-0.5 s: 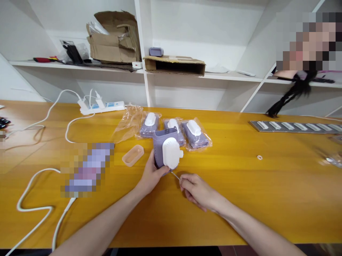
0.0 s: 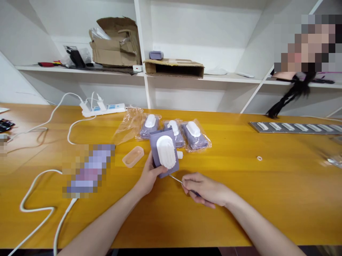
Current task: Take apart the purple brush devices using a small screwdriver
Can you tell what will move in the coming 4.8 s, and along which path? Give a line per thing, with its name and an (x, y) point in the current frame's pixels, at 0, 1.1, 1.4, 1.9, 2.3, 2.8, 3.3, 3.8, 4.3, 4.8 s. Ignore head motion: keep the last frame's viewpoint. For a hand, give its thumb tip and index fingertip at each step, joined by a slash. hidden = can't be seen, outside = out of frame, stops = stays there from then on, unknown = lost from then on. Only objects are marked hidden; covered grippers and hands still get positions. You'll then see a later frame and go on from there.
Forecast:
purple brush device with white bristles: (165, 152) (174, 159) (172, 164) (159, 158) (156, 156) (158, 158) (161, 161) (165, 164) (166, 164) (168, 167)
small red-handled screwdriver: (187, 186) (193, 174) (191, 181) (184, 182) (180, 189) (178, 190) (180, 192) (180, 188) (180, 187) (177, 189)
left hand: (168, 167)/(162, 149) (169, 157)/(172, 157) (170, 160)/(172, 159) (146, 148)/(165, 148) (145, 147)/(158, 147) (149, 150)/(158, 147) (155, 157)/(158, 150) (159, 165)/(162, 148) (160, 167)/(162, 149) (162, 173)/(161, 150)
right hand: (185, 185)/(188, 192) (178, 177)/(190, 178) (172, 190)/(186, 183) (179, 183)/(178, 190) (176, 190)/(180, 198) (177, 190)/(180, 202) (177, 189)/(183, 203) (182, 188)/(184, 197) (180, 189)/(182, 200) (177, 185)/(180, 198)

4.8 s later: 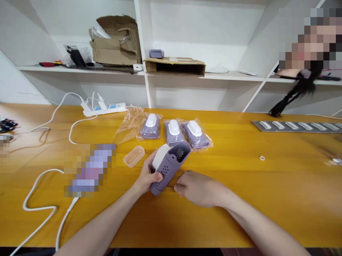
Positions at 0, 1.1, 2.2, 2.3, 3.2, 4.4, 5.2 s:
purple brush device with white bristles: (169, 166) (157, 157) (164, 162) (165, 160) (162, 149) (169, 152) (168, 151)
small red-handled screwdriver: (178, 188) (188, 163) (182, 200) (182, 200) (186, 180) stops
left hand: (162, 173)/(162, 150) (143, 148)/(157, 147) (161, 157)/(174, 157) (164, 156)/(176, 158) (169, 162)/(166, 153) (173, 169)/(170, 157) (170, 168)/(169, 155)
right hand: (178, 185)/(181, 198) (173, 169)/(184, 169) (182, 185)/(176, 173) (181, 185)/(175, 175) (184, 174)/(186, 186) (185, 177)/(188, 190) (189, 181)/(185, 187)

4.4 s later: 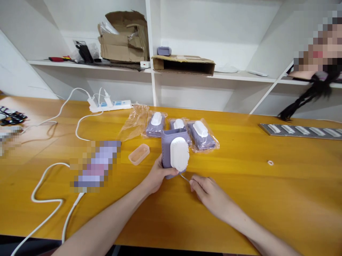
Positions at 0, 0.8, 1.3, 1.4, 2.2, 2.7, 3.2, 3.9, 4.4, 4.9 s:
purple brush device with white bristles: (175, 152) (174, 152) (176, 152) (176, 152) (177, 150) (181, 153) (178, 153) (164, 148) (169, 149) (173, 146)
small red-handled screwdriver: (192, 183) (191, 181) (193, 183) (192, 182) (192, 183) (188, 181) (187, 177) (184, 177) (186, 176) (186, 174)
left hand: (179, 170)/(176, 158) (176, 169)/(175, 155) (177, 169)/(175, 158) (177, 170)/(175, 159) (178, 170)/(175, 158) (180, 173)/(178, 158) (179, 171)/(174, 159) (172, 168)/(168, 158) (176, 168)/(170, 159) (177, 167)/(171, 154)
right hand: (191, 179)/(194, 193) (194, 183)/(191, 189) (193, 179)/(194, 192) (193, 180)/(194, 193) (195, 182)/(192, 190) (198, 184)/(190, 184) (189, 177)/(187, 184) (193, 185)/(186, 182) (198, 184)/(189, 184) (198, 182)/(190, 183)

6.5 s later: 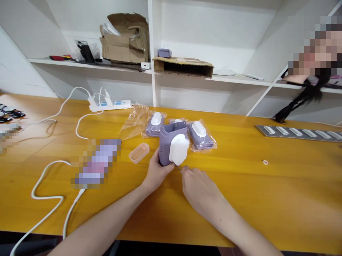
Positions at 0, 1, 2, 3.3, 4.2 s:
purple brush device with white bristles: (174, 144) (178, 146) (170, 140) (165, 140) (172, 143)
left hand: (175, 163)/(170, 152) (177, 165)/(172, 148) (170, 159)/(166, 148) (170, 157)/(165, 147) (175, 163)/(170, 151)
right hand: (193, 177)/(185, 180) (193, 175)/(187, 179) (190, 175)/(191, 188) (187, 171)/(188, 181) (185, 173)/(184, 182)

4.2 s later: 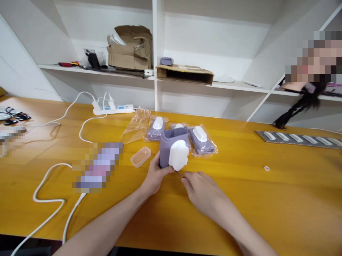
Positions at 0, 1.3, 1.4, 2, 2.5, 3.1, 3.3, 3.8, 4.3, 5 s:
purple brush device with white bristles: (174, 148) (169, 146) (169, 146) (162, 150) (155, 149) (160, 150) (162, 151) (169, 149) (169, 152) (157, 147)
small red-handled screwdriver: (184, 178) (182, 176) (183, 178) (182, 182) (179, 177) (185, 179) (192, 178) (193, 169) (190, 182) (184, 178)
left hand: (176, 167)/(171, 155) (169, 159)/(169, 153) (167, 157)/(169, 153) (163, 157)/(169, 149) (149, 145)/(164, 144) (157, 147)/(169, 146) (157, 145)/(172, 146) (160, 146)/(166, 145) (166, 158)/(177, 158) (144, 141)/(159, 139)
right hand: (186, 178)/(185, 187) (187, 179)/(183, 185) (187, 179)/(185, 187) (187, 182)/(185, 192) (183, 180)/(180, 187) (187, 180)/(187, 193) (193, 179)/(189, 185) (180, 170)/(183, 161) (184, 173)/(185, 156) (187, 179)/(181, 183)

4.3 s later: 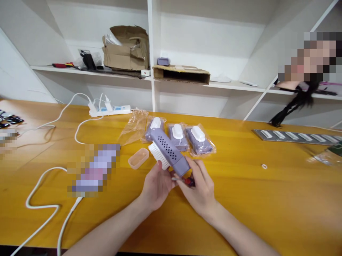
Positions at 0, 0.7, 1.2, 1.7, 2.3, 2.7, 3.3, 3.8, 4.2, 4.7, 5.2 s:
purple brush device with white bristles: (167, 152) (155, 147) (158, 149) (167, 157) (158, 151) (179, 165) (182, 164) (171, 157) (165, 156) (163, 154) (168, 159)
small red-handled screwdriver: (189, 182) (183, 179) (181, 182) (185, 185) (177, 182) (183, 184) (185, 183) (183, 182) (187, 185) (192, 175) (193, 165)
left hand: (164, 159)/(176, 158) (141, 142)/(157, 140) (145, 145)/(158, 144) (156, 156)/(161, 155) (145, 150)/(152, 150) (166, 172)/(172, 150) (172, 180)/(177, 152) (164, 165)/(170, 157) (156, 155)/(164, 151) (149, 150)/(166, 150) (153, 153)/(170, 153)
right hand: (182, 173)/(183, 156) (186, 180)/(179, 184) (183, 183)/(177, 186) (186, 185)/(183, 197) (184, 189)/(175, 182) (187, 186)/(180, 191) (190, 183)/(183, 191) (189, 185)/(181, 191) (192, 185)/(189, 197) (193, 177)/(189, 182) (174, 171)/(177, 156)

